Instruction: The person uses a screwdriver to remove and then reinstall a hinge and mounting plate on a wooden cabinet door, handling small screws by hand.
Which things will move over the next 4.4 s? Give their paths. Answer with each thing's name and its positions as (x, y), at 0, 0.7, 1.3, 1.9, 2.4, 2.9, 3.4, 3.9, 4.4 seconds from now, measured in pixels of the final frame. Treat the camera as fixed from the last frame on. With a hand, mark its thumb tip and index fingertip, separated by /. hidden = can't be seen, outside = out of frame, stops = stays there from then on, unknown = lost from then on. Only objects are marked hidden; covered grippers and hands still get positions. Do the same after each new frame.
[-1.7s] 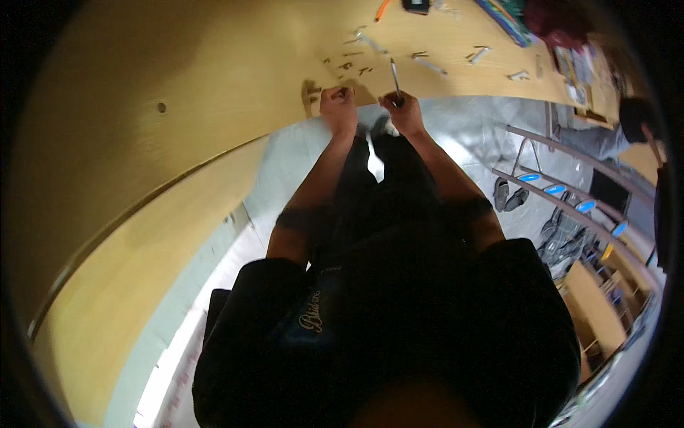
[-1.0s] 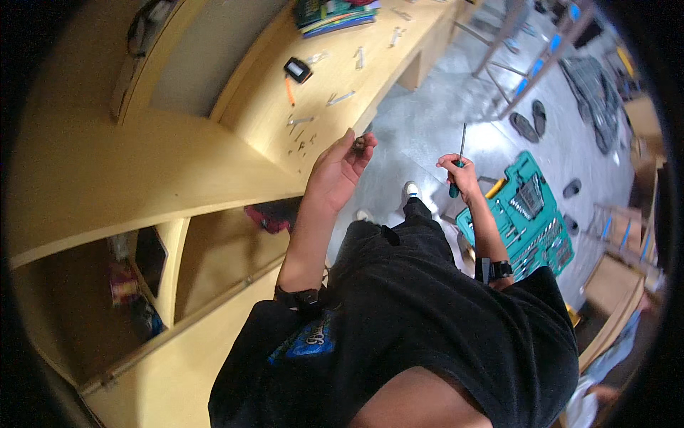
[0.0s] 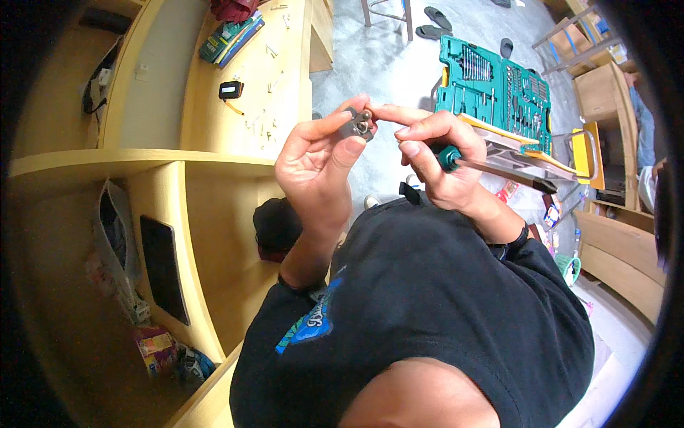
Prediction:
green-handled screwdriver: (454, 159) (487, 146) (502, 160) (499, 178) (494, 186) (502, 185) (507, 161) (496, 164) (504, 166)
small metal cabinet catch: (358, 124) (402, 139) (422, 159) (431, 176) (427, 173) (433, 174) (407, 151) (417, 156) (432, 173)
small screw: hidden hidden hidden hidden hidden hidden (456, 147) (437, 155) (443, 163)
left hand: (359, 133)/(345, 113) (394, 138)/(391, 122) (424, 182)/(409, 143) (436, 187)/(416, 150) (426, 180)/(414, 157) (435, 186)/(420, 161) (408, 162)/(385, 133) (420, 171)/(401, 141) (432, 184)/(420, 175)
right hand: (406, 146)/(406, 137) (448, 117)/(443, 107) (450, 152)/(437, 135) (450, 166)/(441, 154) (447, 170)/(443, 157) (455, 172)/(450, 160) (461, 157)/(451, 133) (445, 166)/(446, 151) (447, 174)/(454, 165)

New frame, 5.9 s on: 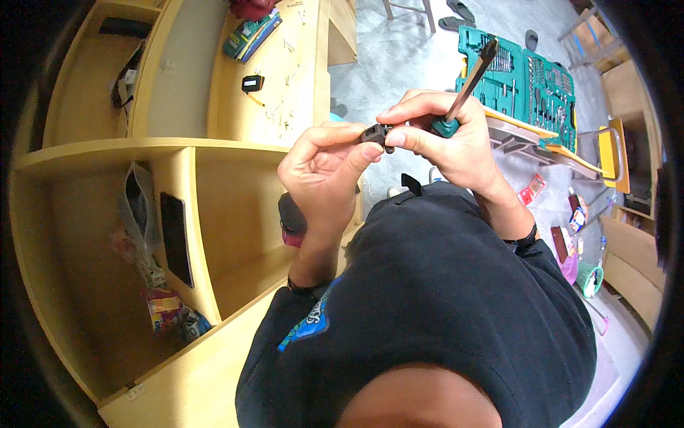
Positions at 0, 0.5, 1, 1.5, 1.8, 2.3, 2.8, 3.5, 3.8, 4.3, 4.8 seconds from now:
green-handled screwdriver: (448, 122) (439, 104) (418, 152) (404, 171) (405, 170) (383, 181) (350, 217) (341, 200) (335, 190) (322, 182) (319, 181)
small metal cabinet catch: (377, 136) (364, 118) (326, 122) (325, 127) (329, 126) (333, 156) (324, 193) (326, 175) (321, 164) (307, 154) (309, 150)
small screw: hidden (364, 109) (317, 114) (316, 117) (318, 116) hidden hidden hidden hidden (303, 152) (304, 147)
left hand: (375, 144)/(356, 126) (355, 125)/(352, 113) (329, 130)/(317, 116) (330, 140)/(313, 122) (333, 139)/(317, 122) (335, 163)/(326, 153) (319, 194)/(318, 192) (320, 176)/(323, 173) (315, 165)/(318, 162) (300, 157)/(304, 151) (304, 153)/(306, 148)
right hand: (392, 134)/(383, 119) (402, 97)/(389, 89) (417, 161)/(394, 141) (402, 187)/(381, 161) (405, 186)/(383, 162) (385, 185)/(379, 190) (349, 220)/(347, 222) (338, 204)/(340, 204) (332, 196)/(333, 193) (319, 188)/(320, 183) (317, 186)/(316, 181)

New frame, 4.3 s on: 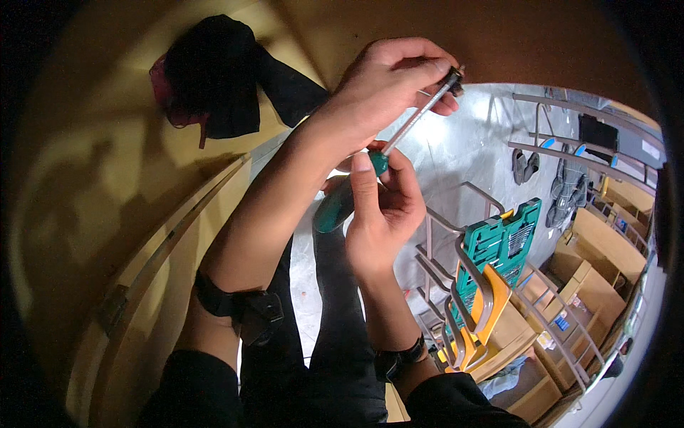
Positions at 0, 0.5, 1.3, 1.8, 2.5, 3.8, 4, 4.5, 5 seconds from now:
green-handled screwdriver: (383, 155) (385, 148) (379, 144) (379, 138) (376, 136) (380, 133) (372, 140) (374, 136) (378, 140)
right hand: (360, 157)/(368, 140) (368, 147)/(369, 128) (362, 142)/(363, 123) (362, 139)/(364, 118) (365, 138)/(355, 119) (365, 131)/(363, 112) (356, 140)/(356, 121) (362, 137)/(357, 118) (366, 144)/(359, 125)

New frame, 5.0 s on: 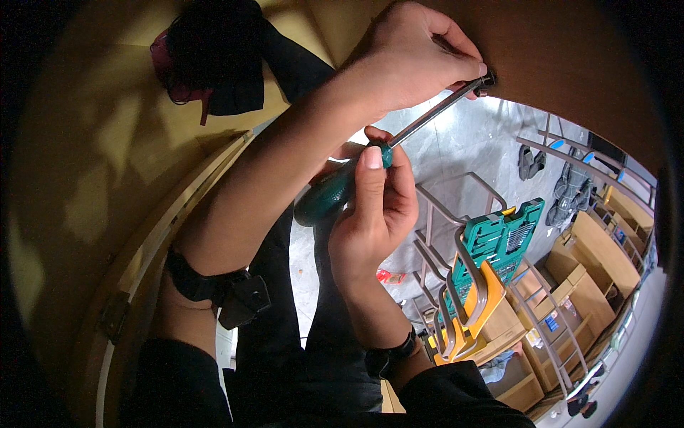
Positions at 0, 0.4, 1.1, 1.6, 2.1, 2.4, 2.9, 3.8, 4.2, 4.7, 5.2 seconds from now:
green-handled screwdriver: (389, 148) (388, 149) (395, 152) (406, 163) (418, 170) (410, 163) (409, 133) (438, 98) (409, 122) (369, 108) (372, 115)
left hand: (481, 69)/(473, 66) (480, 68)/(472, 64) (473, 58)/(467, 48) (483, 64)/(479, 65) (483, 64)/(481, 64) (485, 61)/(474, 52) (429, 130)/(411, 133) (424, 96)/(403, 93) (382, 117)/(359, 64) (272, 173)/(260, 137) (293, 172)/(279, 123)
right hand: (376, 153)/(370, 127) (380, 154)/(369, 128) (377, 149)/(383, 135) (397, 148)/(385, 137) (412, 159)/(407, 138) (418, 159)/(405, 129) (405, 157)/(390, 121) (300, 193)/(307, 160) (343, 146)/(306, 142) (355, 119)/(282, 103) (357, 111)/(304, 91)

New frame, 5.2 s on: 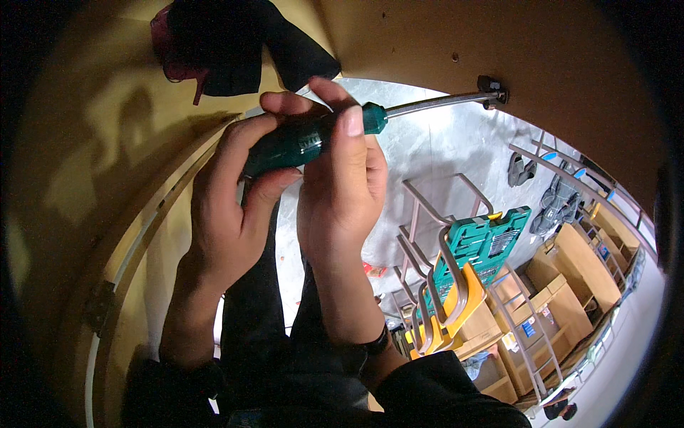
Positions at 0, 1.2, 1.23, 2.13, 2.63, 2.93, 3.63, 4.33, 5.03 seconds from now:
green-handled screwdriver: (383, 116) (404, 129) (405, 129) (389, 126) (334, 109) (422, 165) (498, 66) (406, 250) (349, 247)
small screw: hidden hidden hidden hidden (498, 43) (498, 43) hidden hidden (335, 169)
left hand: (294, 166)/(283, 113) (346, 191)/(321, 144) (342, 188)/(328, 153) (324, 184)/(310, 141) (289, 160)/(274, 115) (304, 146)/(300, 134) (398, 186)/(396, 175) (373, 216)/(375, 202) (345, 180)/(362, 182)
right hand: (369, 111)/(313, 83) (431, 128)/(363, 90) (433, 129)/(364, 92) (391, 100)/(372, 59) (354, 100)/(329, 71) (403, 178)/(390, 162) (497, 54)/(486, 57) (409, 221)/(383, 239) (354, 237)/(324, 263)

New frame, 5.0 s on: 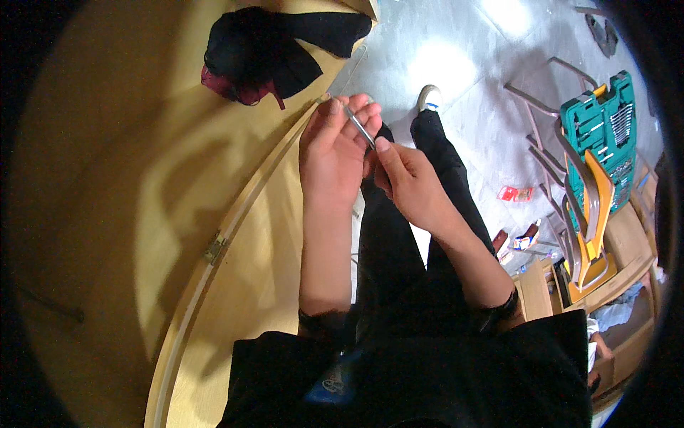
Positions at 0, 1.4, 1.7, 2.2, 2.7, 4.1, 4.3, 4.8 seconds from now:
green-handled screwdriver: (375, 149) (392, 87) (393, 82) (396, 71) hidden (368, 58) (349, 61) (338, 30)
small screw: (330, 96) outside outside outside outside hidden hidden outside
left hand: (328, 99)/(343, 94) (345, 18)/(361, 21) outside outside outside outside outside outside
right hand: (380, 139)/(373, 173) (389, 59)/(384, 91) (397, 50)/(395, 48) (382, 40)/(374, 48) outside (364, 59)/(362, 53) (356, 68)/(355, 59) (373, 58)/(351, 40)

